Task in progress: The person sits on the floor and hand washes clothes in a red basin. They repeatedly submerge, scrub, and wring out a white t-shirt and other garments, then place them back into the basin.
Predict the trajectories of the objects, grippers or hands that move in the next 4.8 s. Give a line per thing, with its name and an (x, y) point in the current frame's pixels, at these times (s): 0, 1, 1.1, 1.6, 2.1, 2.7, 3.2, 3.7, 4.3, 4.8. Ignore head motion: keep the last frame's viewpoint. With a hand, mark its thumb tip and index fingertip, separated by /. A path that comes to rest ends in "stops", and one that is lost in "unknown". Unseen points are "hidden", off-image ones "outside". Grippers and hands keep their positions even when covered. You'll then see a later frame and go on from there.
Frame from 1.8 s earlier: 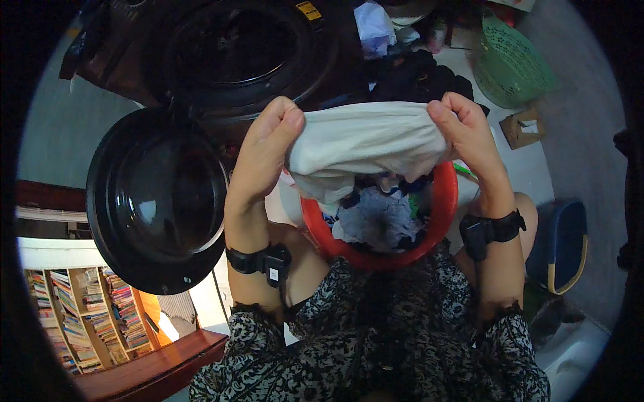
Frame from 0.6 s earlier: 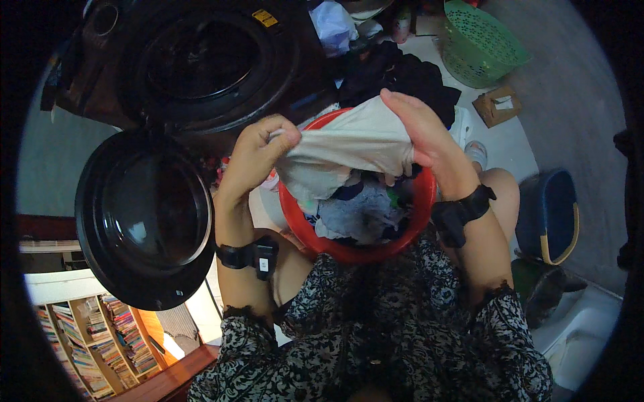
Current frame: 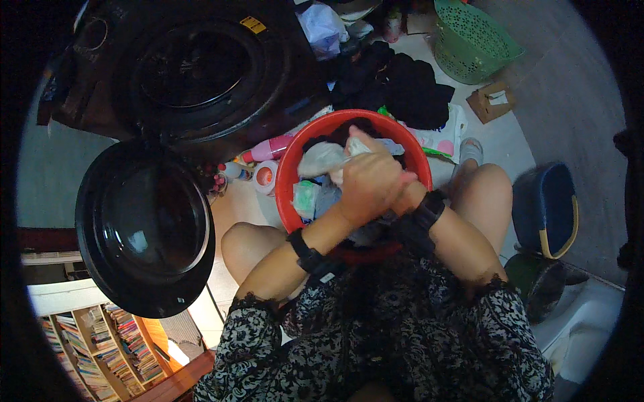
white t-shirt with blue Lee logo: (340, 156) (335, 191) (345, 191) (349, 131) (342, 153) (345, 189) (356, 193) (329, 163) (341, 150) (338, 152)
left hand: (339, 121)/(342, 134) (326, 111)/(333, 123) (338, 124)/(339, 128) (354, 138)/(360, 151) (388, 170)/(371, 166) (340, 128)/(336, 136) (372, 142)/(364, 138) (380, 154)/(363, 152) (284, 134)/(297, 137) (267, 136)/(268, 126)
right hand: (335, 147)/(325, 158) (323, 170)/(315, 179) (335, 151)/(322, 159) (339, 146)/(326, 150) (345, 135)/(331, 145) (329, 179)/(324, 182) (342, 161)/(333, 166) (341, 144)/(334, 160) (398, 114)/(405, 107) (389, 107)/(378, 104)

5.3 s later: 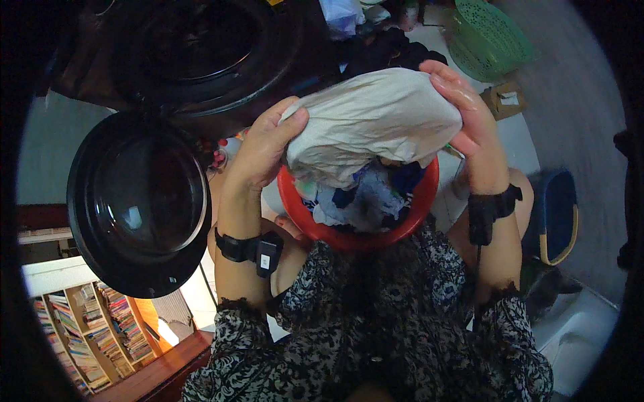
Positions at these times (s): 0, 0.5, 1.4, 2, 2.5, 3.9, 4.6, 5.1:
white t-shirt with blue Lee logo: (367, 123) (363, 133) (355, 130) (361, 133) (370, 136) (353, 146) (400, 184) (360, 185)
left hand: (309, 109)/(320, 103) (288, 106)/(314, 102) (301, 138)/(307, 141) (290, 121)/(305, 126) (304, 159)/(313, 149) (319, 113)/(310, 104) (394, 169)/(383, 160) (387, 150)/(371, 147)
right hand: (437, 78)/(419, 67) (443, 84)/(434, 76) (446, 72)/(438, 69) (470, 59)/(459, 56) (477, 62)/(458, 64) (379, 108)/(339, 127) (369, 153)/(358, 162) (361, 157)/(348, 165)

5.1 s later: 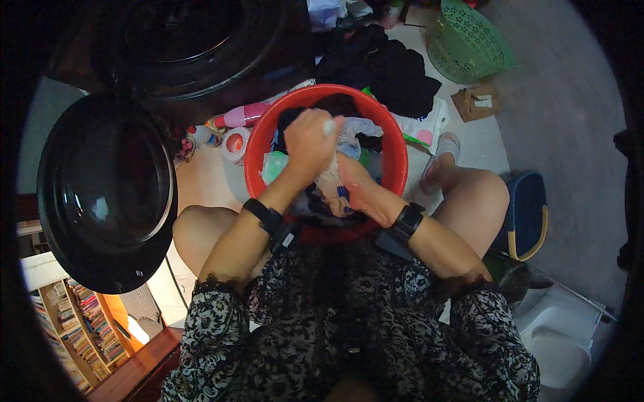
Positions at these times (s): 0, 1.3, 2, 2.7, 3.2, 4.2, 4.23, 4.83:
white t-shirt with blue Lee logo: (330, 176) (348, 145) (328, 183) (320, 182) (327, 156) (296, 113) (295, 113) (304, 107)
left hand: (360, 142)/(343, 138) (374, 172)/(361, 165) (333, 125)/(332, 131) (331, 109)/(332, 129) (307, 113)/(310, 105) (196, 99)/(207, 78) (196, 100)/(207, 78) (204, 115)/(202, 84)
right hand: (332, 148)/(319, 156) (344, 132)/(329, 137) (321, 141)/(309, 145) (324, 141)/(307, 146) (346, 119)/(313, 133) (399, 92)/(384, 76) (401, 91)/(387, 75) (422, 83)/(415, 65)

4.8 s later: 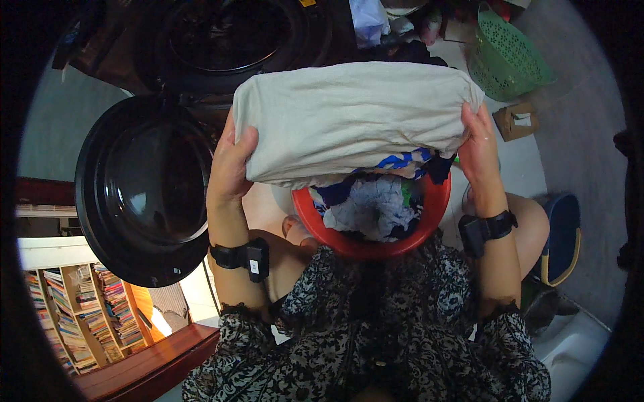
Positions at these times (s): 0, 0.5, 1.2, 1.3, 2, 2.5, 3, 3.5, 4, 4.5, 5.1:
white t-shirt with blue Lee logo: (354, 126) (360, 125) (372, 138) (374, 148) (359, 140) (367, 176) (377, 178) (384, 186) (367, 187) (379, 191) (377, 209)
left hand: (257, 128)/(253, 97) (275, 144)/(256, 100) (300, 121)/(294, 100) (330, 123)/(325, 111) (338, 104)/(342, 87) (384, 150)/(375, 136) (392, 157)/(386, 148) (390, 166)/(384, 163) (370, 134)/(364, 124) (385, 147)/(382, 155) (390, 157)/(386, 157)
right hand: (466, 104)/(458, 85) (449, 132)/(459, 91) (457, 121)/(427, 103) (443, 119)/(407, 112) (368, 179)/(360, 148) (374, 163)/(358, 171) (377, 162)/(365, 165) (378, 155)/(359, 165) (374, 160)/(356, 168) (381, 159)/(365, 165) (374, 156)/(365, 154)

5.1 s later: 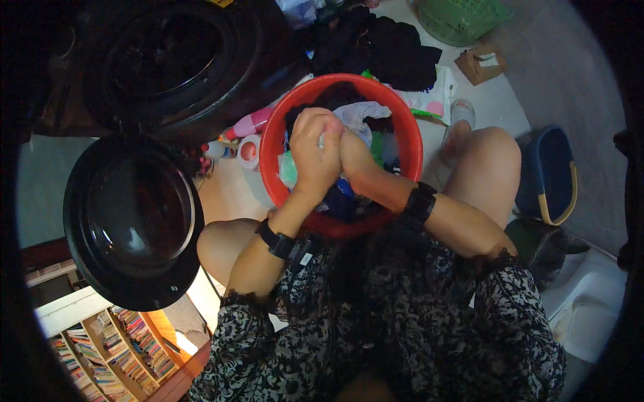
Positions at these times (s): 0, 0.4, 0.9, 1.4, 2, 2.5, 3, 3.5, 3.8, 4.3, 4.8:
white t-shirt with blue Lee logo: (341, 183) (326, 146) (321, 140) (304, 130) (312, 135) (305, 142) (316, 150) (349, 152) (328, 138) (308, 160) (308, 165)
left hand: (338, 128)/(335, 129) (292, 99)/(321, 103) (287, 128)/(288, 115) (240, 112)/(266, 106) (256, 134)/(269, 110) (246, 129)/(251, 102) (241, 132)/(245, 110) (324, 180)/(340, 156) (265, 134)/(274, 129) (227, 128)/(249, 115) (238, 155)/(246, 138)
right hand: (327, 131)/(319, 131) (337, 123)/(324, 133) (331, 115)/(314, 133) (350, 118)/(332, 111) (356, 113)/(338, 116) (346, 174)/(333, 147) (349, 138)/(333, 145) (360, 99)/(336, 117) (363, 82)/(337, 107) (335, 160)/(317, 153) (350, 153)/(320, 137)

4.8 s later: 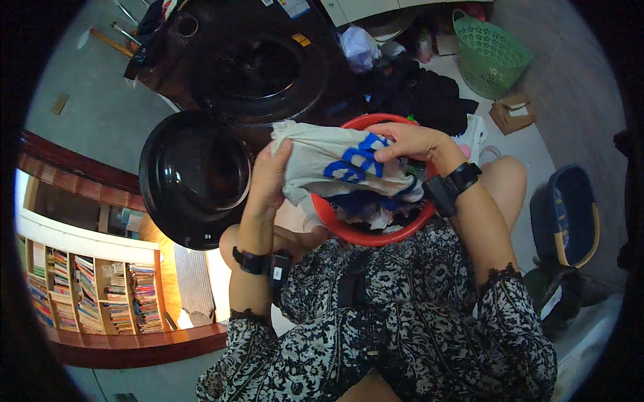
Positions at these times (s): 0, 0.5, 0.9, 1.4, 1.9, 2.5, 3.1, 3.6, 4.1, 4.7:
white t-shirt with blue Lee logo: (340, 163) (308, 149) (327, 151) (370, 174) (332, 176) (354, 167) (370, 189) (364, 189) (370, 191) (370, 189)
left hand: (291, 141)/(301, 136) (214, 126)/(244, 111) (252, 146)/(274, 139) (367, 180)/(353, 148) (275, 144)/(301, 137) (316, 183)/(312, 159) (386, 154)/(374, 151) (374, 139)/(364, 144) (381, 147)/(373, 148) (374, 139)/(366, 145)
right hand: (371, 156)/(355, 146) (390, 114)/(380, 117) (388, 106)/(375, 113) (362, 133)/(355, 155) (366, 168)/(364, 158) (381, 142)/(374, 139) (364, 157)/(354, 164) (356, 161)/(347, 165) (362, 155)/(354, 162) (362, 149)/(354, 156)

